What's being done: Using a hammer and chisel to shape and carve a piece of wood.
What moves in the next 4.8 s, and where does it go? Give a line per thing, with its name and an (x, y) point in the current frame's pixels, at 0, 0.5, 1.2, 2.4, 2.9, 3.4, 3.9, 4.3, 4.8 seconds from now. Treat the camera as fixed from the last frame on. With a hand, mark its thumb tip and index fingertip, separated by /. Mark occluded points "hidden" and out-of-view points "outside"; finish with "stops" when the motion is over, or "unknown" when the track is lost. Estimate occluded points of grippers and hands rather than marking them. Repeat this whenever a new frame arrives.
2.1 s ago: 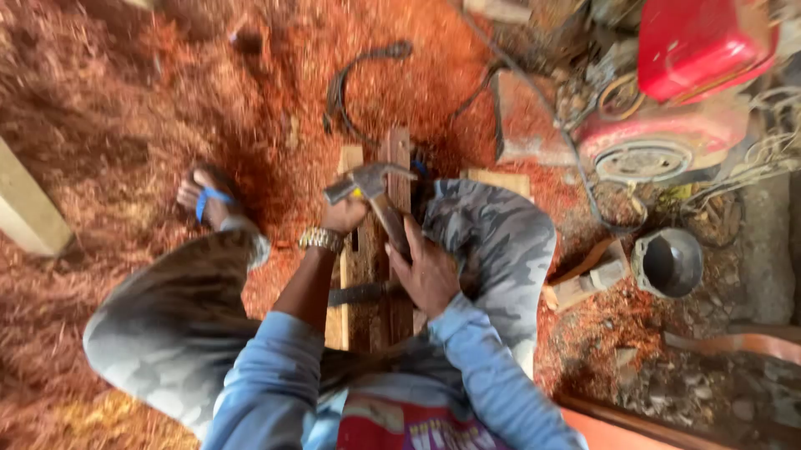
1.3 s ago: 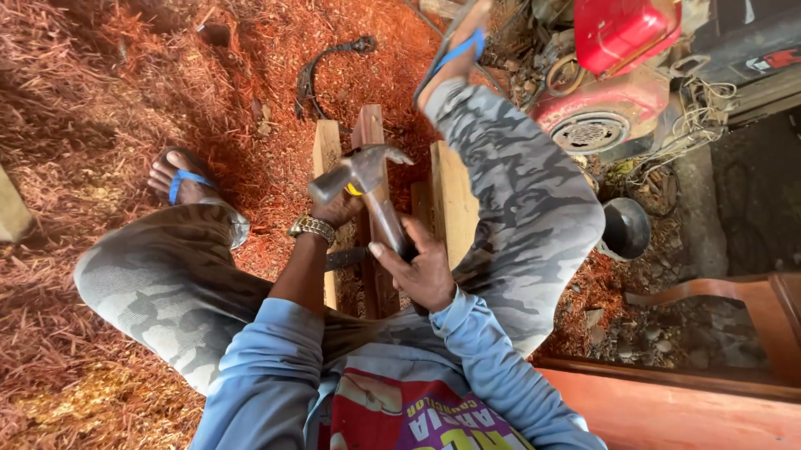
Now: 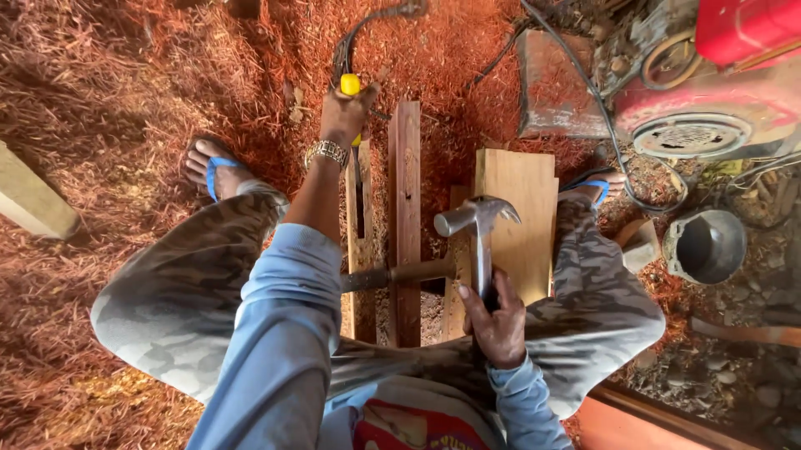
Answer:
claw hammer: (481, 244) (479, 239) (482, 267) (442, 205) (448, 209) (427, 186) (416, 196) (458, 227) (482, 357)
yellow-handled chisel: (352, 100) (373, 157) (357, 182) (391, 206) (386, 179) (385, 176) (385, 187) (350, 161) (389, 287)
left hand: (371, 87)/(362, 97) (396, 156)/(388, 157) (389, 178)/(372, 185) (378, 149)/(375, 154) (415, 185)/(403, 183) (394, 164)/(396, 160) (398, 180)/(405, 186) (386, 166)/(373, 170) (404, 285)/(409, 272)
right hand: (461, 288)/(473, 270) (460, 283)/(472, 258) (428, 254)/(457, 227) (436, 248)/(446, 230) (441, 262)/(452, 246) (441, 231)/(457, 223) (421, 245)/(445, 215) (447, 265)/(462, 250) (467, 313)/(489, 321)

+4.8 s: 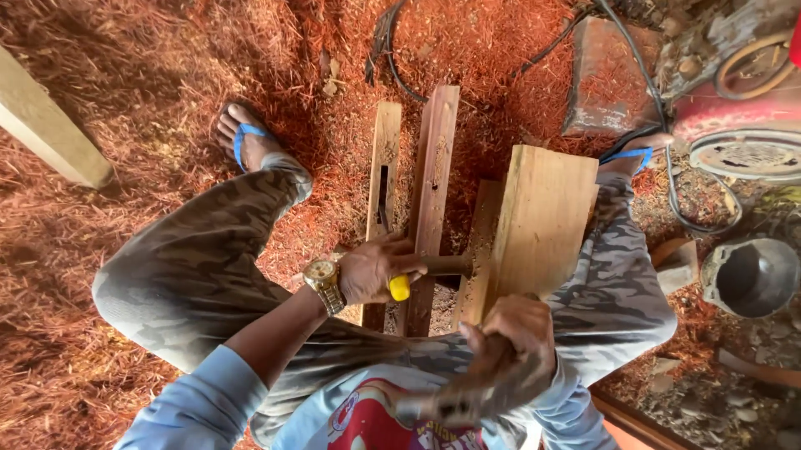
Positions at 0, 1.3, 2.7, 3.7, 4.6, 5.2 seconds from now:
claw hammer: (482, 375) (422, 315) (494, 270) (467, 267) (477, 232) (393, 202)
yellow-handled chisel: (398, 286) (390, 285) (367, 183) (401, 180) (378, 175) hidden
left hand: (413, 285)/(420, 273) (389, 288)/(408, 262) (405, 173)/(395, 157) (420, 179)/(421, 168) (414, 179)/(399, 181) (350, 173)/(381, 171)
right hand: (472, 328)/(494, 339) (437, 323)/(446, 326) (469, 301)/(487, 283) (443, 245)/(461, 231) (449, 271)/(468, 259) (425, 246)/(435, 227)

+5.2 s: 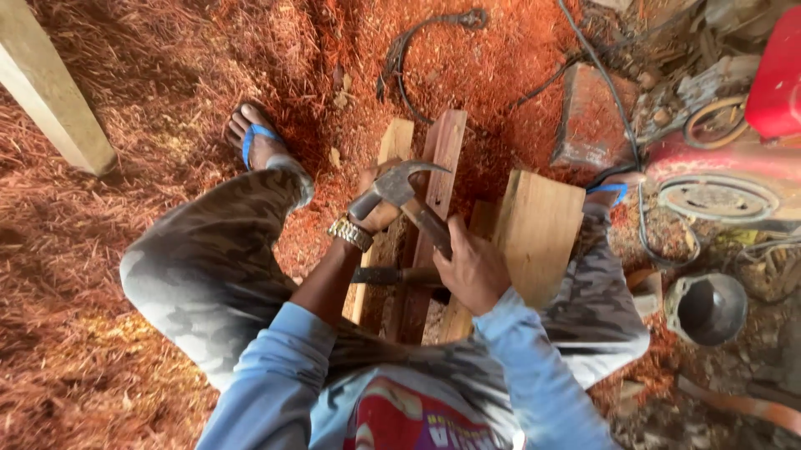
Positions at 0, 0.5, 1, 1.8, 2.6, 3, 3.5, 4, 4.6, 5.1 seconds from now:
claw hammer: (413, 207) (425, 202) (449, 213) (518, 233) (505, 208) (512, 191) (520, 203) (576, 80) (536, 59) (500, 127)
yellow-handled chisel: hidden hidden (403, 247) (409, 139) (384, 142) (398, 120) (417, 135) (412, 128) (409, 143) (401, 207)
left hand: (373, 178)/(401, 179) (401, 144)/(413, 146) (422, 260)/(415, 211) (436, 144)/(430, 138) (417, 137)/(409, 146) (394, 120)/(406, 113) (445, 138)/(435, 137) (431, 138)/(428, 133) (424, 138)/(421, 133) (409, 187)/(416, 183)
right hand: (439, 251)/(450, 235) (443, 236)/(461, 214) (445, 256)/(465, 254) (492, 265)/(506, 261) (483, 237)/(500, 226) (488, 225)/(504, 216) (495, 237)/(515, 218) (544, 127)/(578, 89) (507, 79)/(517, 57) (495, 174)/(517, 129)

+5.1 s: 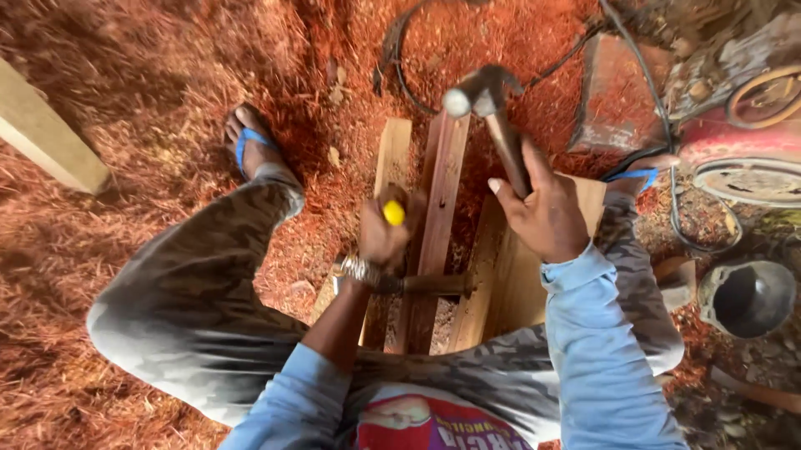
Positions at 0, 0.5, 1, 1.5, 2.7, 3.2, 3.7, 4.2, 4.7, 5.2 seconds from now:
claw hammer: (499, 127) (494, 143) (586, 73) (457, 101) (540, 181) (590, 228) (571, 231) (587, 246) (557, 246) (557, 247)
yellow-handled chisel: (393, 214) (395, 166) (417, 126) (407, 114) (396, 167) (380, 175) (400, 184) (405, 144) (395, 139) (383, 197)
left hand: (400, 191)/(408, 185) (409, 160)/(400, 157) (442, 120)/(430, 114) (429, 113)/(423, 109) (416, 177)/(395, 151) (395, 176)/(397, 159) (396, 157)/(399, 168) (431, 141)/(422, 150) (425, 126)/(413, 135) (409, 192)/(405, 202)
right hand: (494, 182)/(519, 130) (491, 200)/(520, 149) (553, 120)/(583, 67) (497, 128)/(483, 83) (519, 227)/(544, 188) (547, 276)/(580, 242) (537, 263)/(567, 225) (554, 272)/(588, 236) (532, 274)/(563, 237) (528, 278)/(559, 243)

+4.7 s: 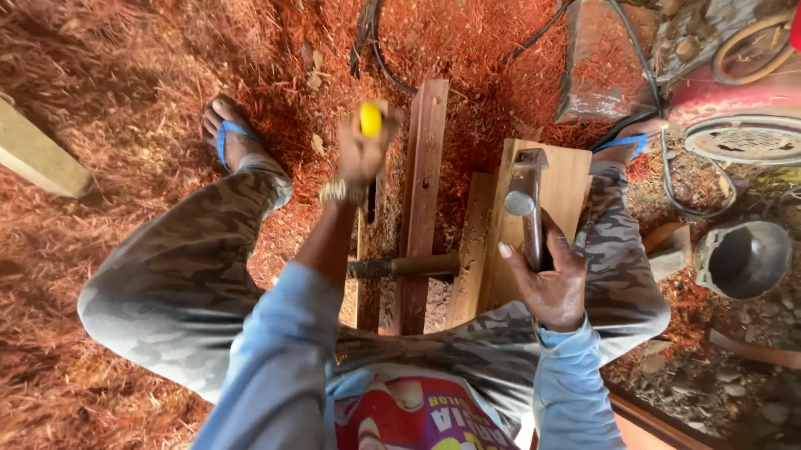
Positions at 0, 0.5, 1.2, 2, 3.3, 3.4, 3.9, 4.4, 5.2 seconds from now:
claw hammer: (529, 215) (531, 217) (525, 217) (520, 209) (520, 229) (521, 229) (514, 233) (509, 234) (473, 40)
yellow-handled chisel: (370, 124) (357, 180) (360, 162) (374, 88) (365, 159) (369, 157) (355, 164) (376, 167) (389, 106)
left hand: (398, 108)/(389, 119) (382, 174)/(380, 184) (396, 148)/(377, 160) (397, 96)/(397, 102) (398, 148)/(389, 157) (396, 148)/(382, 158) (391, 166)/(386, 175) (405, 158)/(395, 164) (403, 107)/(403, 103)
right hand: (507, 245)/(535, 206) (505, 249)/(533, 212) (499, 242)/(525, 211) (500, 249)/(524, 216) (498, 266)/(522, 233) (498, 266)/(523, 232) (494, 270)/(515, 239) (489, 271)/(508, 240) (457, 87)/(457, 34)

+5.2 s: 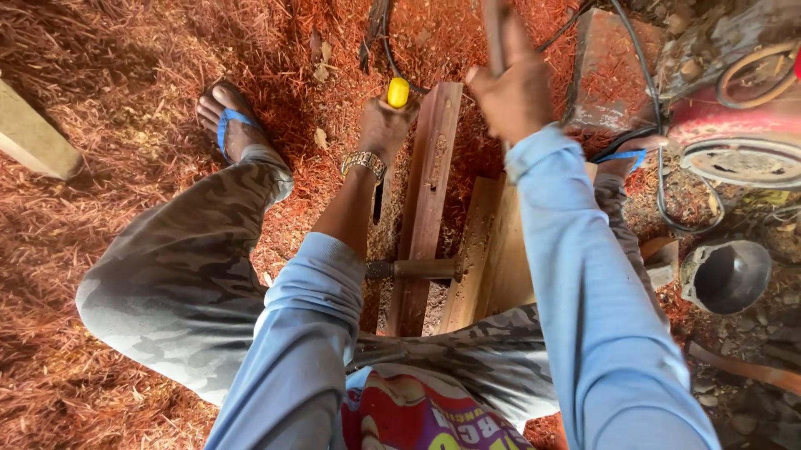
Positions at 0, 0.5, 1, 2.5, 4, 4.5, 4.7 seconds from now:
claw hammer: (494, 35) (421, 111) (539, 115) (499, 157) (550, 145) (487, 205) (493, 236)
yellow-handled chisel: (397, 98) (390, 119) (370, 140) (388, 162) (387, 166) (413, 186) (452, 214)
left hand: (411, 100)/(410, 96) (411, 120)/(409, 111) (370, 139)/(379, 132) (399, 150)/(398, 138) (384, 144)/(399, 141) (453, 176)/(435, 176) (446, 231)/(443, 193)
right hand: (473, 83)/(478, 27) (467, 148)/(440, 94) (513, 174)/(541, 122) (483, 206)/(506, 156) (514, 199)/(563, 142) (462, 236)/(472, 205) (466, 258)/(475, 228)

